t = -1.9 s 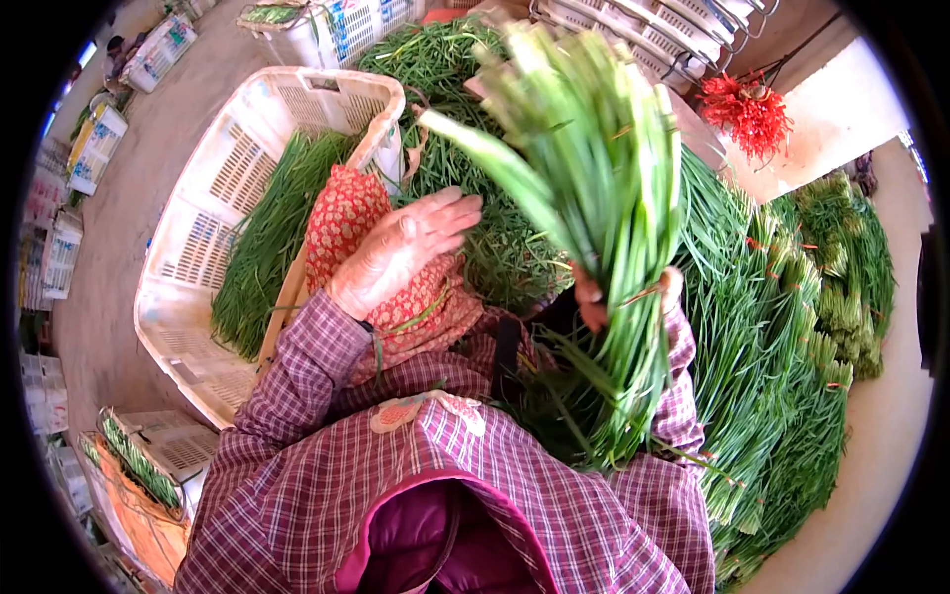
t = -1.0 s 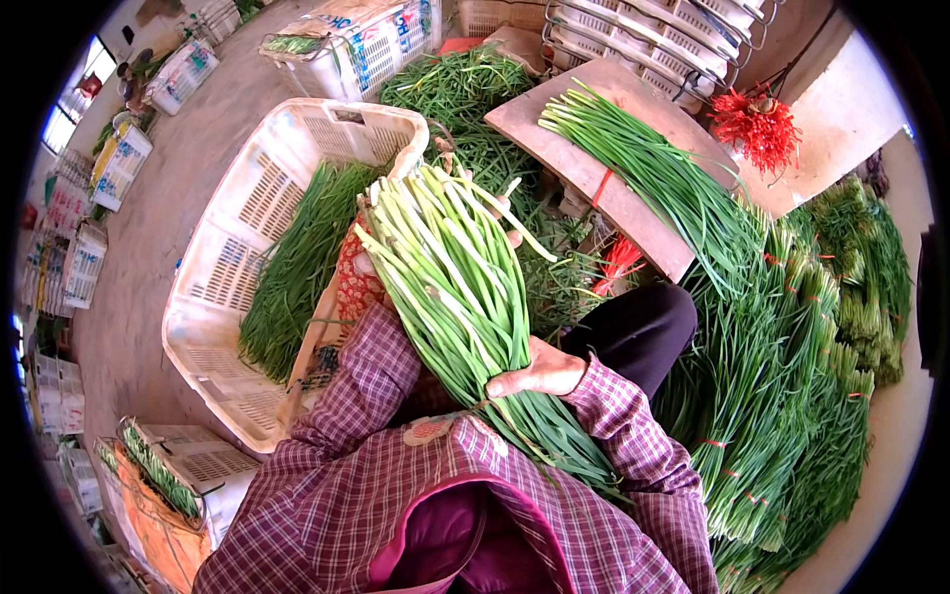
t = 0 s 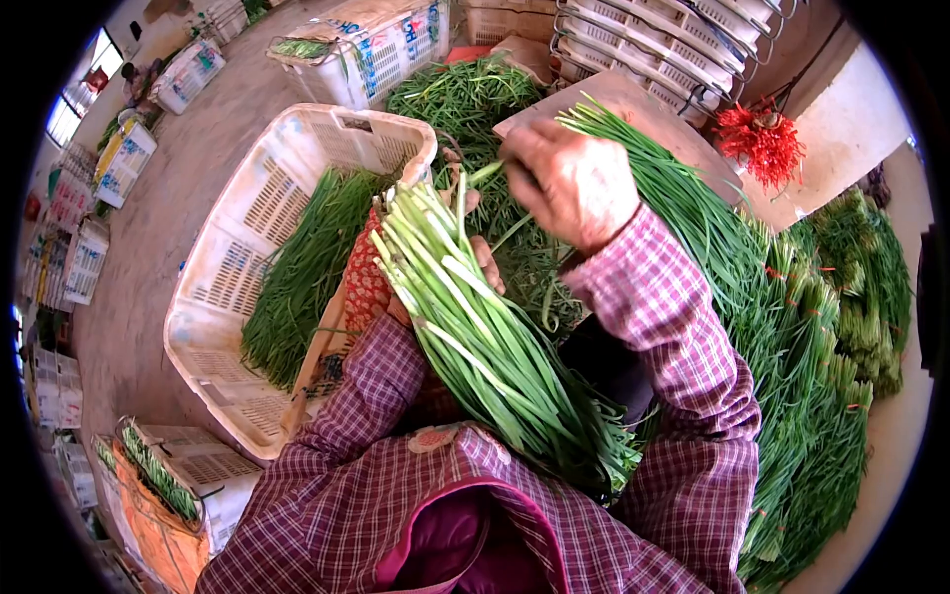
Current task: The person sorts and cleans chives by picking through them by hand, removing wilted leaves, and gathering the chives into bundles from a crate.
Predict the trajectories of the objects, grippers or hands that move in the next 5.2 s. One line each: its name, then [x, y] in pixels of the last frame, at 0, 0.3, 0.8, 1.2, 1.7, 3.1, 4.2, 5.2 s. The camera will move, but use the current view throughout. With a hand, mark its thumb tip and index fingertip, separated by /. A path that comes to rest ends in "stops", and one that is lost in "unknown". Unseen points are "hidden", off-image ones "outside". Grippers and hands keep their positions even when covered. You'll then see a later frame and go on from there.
large loose bunch of chives: [482, 334] [474, 333] [474, 336] [489, 327] [487, 325] [492, 329] [515, 300] [526, 311]
left hand: [409, 234]/[473, 194] [397, 239]/[460, 197] [393, 239]/[448, 196] [390, 231]/[444, 208] [378, 238]/[440, 220] [393, 233]/[447, 197] [453, 207]/[480, 198] [488, 225]/[489, 192]
right hand: [519, 160]/[520, 159] [520, 183]/[524, 153] [652, 72]/[654, 70] [474, 288]/[502, 199] [501, 248]/[499, 234] [505, 252]/[500, 225] [522, 155]/[486, 158] [477, 208]/[495, 163]

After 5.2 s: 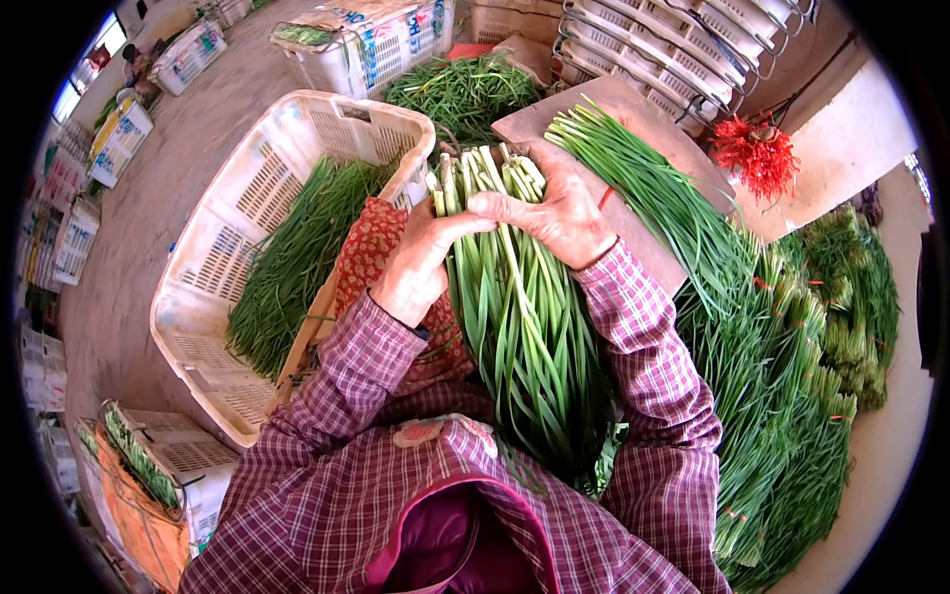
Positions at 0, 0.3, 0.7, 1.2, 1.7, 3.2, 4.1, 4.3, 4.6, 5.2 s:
large loose bunch of chives: [520, 304] [530, 310] [530, 305] [531, 314] [535, 309] [412, 272] [448, 273] [433, 283] [400, 305] [385, 337]
left hand: [486, 217]/[488, 185] [476, 209]/[492, 197] [494, 214]/[497, 191] [488, 216]/[492, 196] [515, 219]/[509, 198] [336, 124]/[363, 103] [295, 98]/[338, 88] [372, 155]/[417, 150] [380, 190]/[416, 162] [389, 239]/[427, 195]
right hand: [477, 199]/[496, 157] [533, 175]/[535, 156] [504, 181]/[513, 154] [503, 199]/[503, 158] [508, 176]/[524, 148] [383, 186]/[396, 150] [522, 107]/[538, 78] [484, 119]/[493, 93] [393, 150]/[405, 117] [328, 216]/[315, 152]

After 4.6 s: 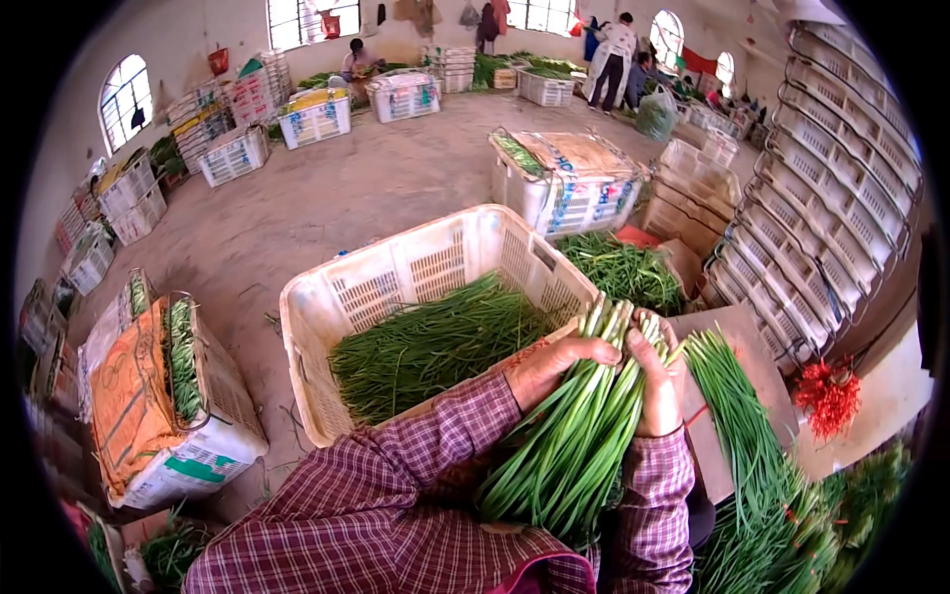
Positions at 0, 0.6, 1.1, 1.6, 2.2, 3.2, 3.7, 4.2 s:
large loose bunch of chives: [579, 423] [557, 438] [575, 450] [583, 452] [573, 312] [596, 305] [697, 382] [680, 413]
left hand: [610, 353]/[626, 344] [591, 382]/[614, 364] [585, 383]/[610, 361] [613, 365]/[629, 358] [529, 131]/[542, 133] [611, 166]/[613, 159] [732, 277]/[730, 259] [714, 323]/[715, 304]
right hand: [631, 335]/[636, 315] [581, 352]/[587, 309] [583, 364]/[572, 352] [618, 404]/[626, 339] [653, 446]/[654, 442] [609, 438]/[610, 433] [776, 375]/[802, 349] [730, 359]/[747, 337]

